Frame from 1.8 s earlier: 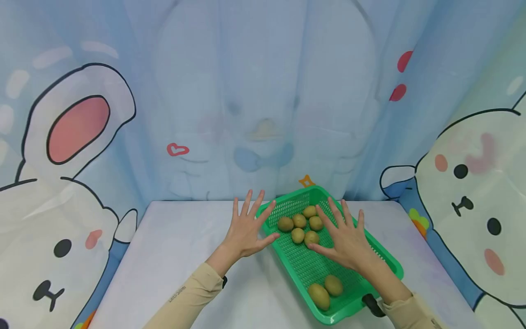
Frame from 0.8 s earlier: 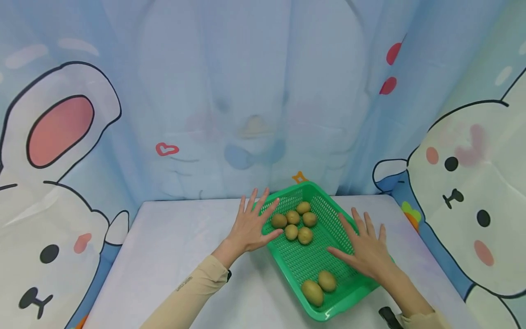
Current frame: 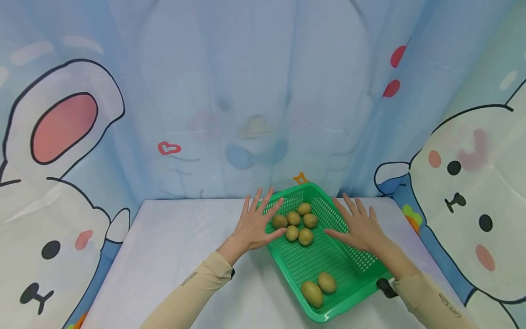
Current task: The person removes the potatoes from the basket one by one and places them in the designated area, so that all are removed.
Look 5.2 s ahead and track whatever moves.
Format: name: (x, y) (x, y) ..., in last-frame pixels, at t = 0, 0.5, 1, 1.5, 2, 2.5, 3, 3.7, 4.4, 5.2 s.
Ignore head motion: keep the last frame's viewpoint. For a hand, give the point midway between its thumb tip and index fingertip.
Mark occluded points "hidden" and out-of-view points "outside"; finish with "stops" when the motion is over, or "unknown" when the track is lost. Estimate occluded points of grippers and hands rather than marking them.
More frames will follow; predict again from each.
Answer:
right hand: (343, 213) (334, 206) (334, 206) (338, 209) (344, 207) stops

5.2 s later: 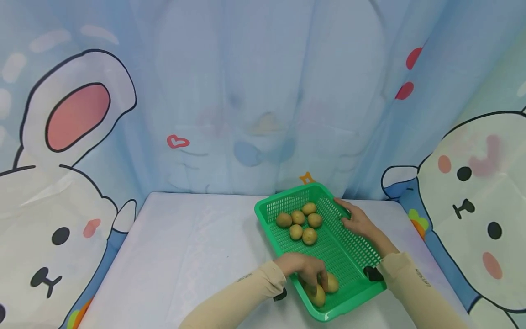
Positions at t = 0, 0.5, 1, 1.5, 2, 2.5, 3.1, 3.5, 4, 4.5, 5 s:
yellow potato: (316, 293) (316, 281) (304, 261) (281, 231) (254, 215) (239, 215) (238, 227) stops
left hand: (333, 288) (332, 274) (320, 255) (298, 227) (270, 211) (256, 212) (255, 223) (255, 225) (256, 217) (265, 199) (302, 201)

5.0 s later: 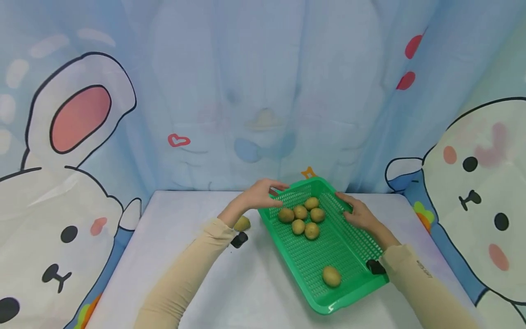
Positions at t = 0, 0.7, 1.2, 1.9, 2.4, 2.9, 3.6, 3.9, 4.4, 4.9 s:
yellow potato: (331, 276) (331, 276) (331, 276) (331, 276) (332, 276) (332, 277) (333, 278) (333, 279) (332, 275) (310, 245)
left hand: (302, 197) (340, 242) (344, 255) (344, 262) (343, 269) (350, 269) (350, 270) (350, 273) (349, 268) (327, 240)

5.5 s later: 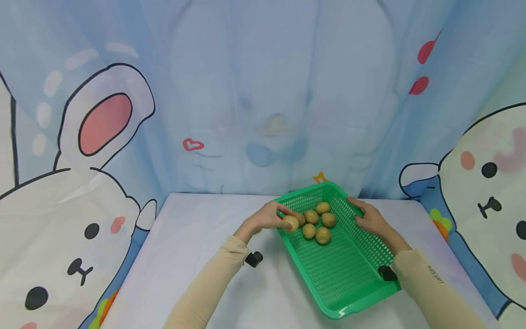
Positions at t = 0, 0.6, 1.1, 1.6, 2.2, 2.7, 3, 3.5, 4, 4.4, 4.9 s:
yellow potato: (290, 224) (248, 215) (230, 222) (230, 229) stops
left hand: (308, 219) (265, 211) (247, 217) (248, 223) (248, 226) (250, 220) (259, 208) (285, 192) (304, 198) (323, 204) (345, 210)

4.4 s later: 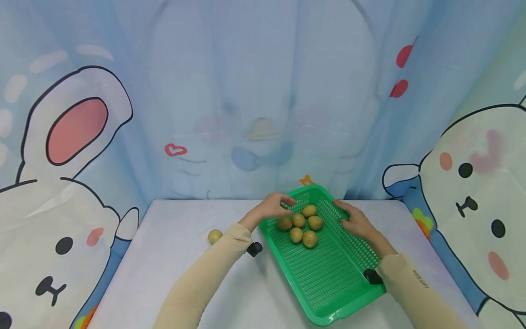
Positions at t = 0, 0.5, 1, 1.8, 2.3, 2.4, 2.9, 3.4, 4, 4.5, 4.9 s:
yellow potato: (310, 239) (310, 239) (310, 239) (310, 239) (312, 243) (312, 244) (312, 244) (316, 239) (312, 229) (294, 214) (267, 202)
left hand: (309, 207) (331, 213) (328, 224) (328, 231) unknown

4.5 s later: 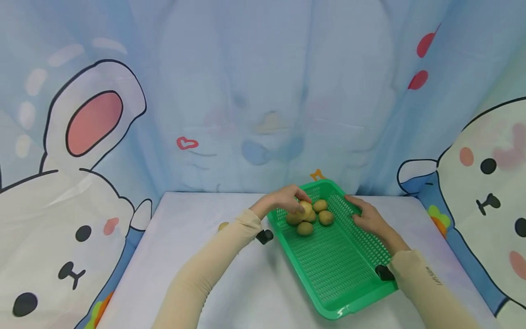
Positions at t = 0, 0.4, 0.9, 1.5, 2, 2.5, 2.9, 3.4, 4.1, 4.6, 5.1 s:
yellow potato: (305, 209) (278, 197) (241, 201) (202, 216) (202, 226) (209, 230) stops
left hand: (322, 206) (296, 192) (258, 197) (221, 211) (221, 221) (226, 225) (227, 226) (230, 208) (267, 183) (296, 184) (324, 198)

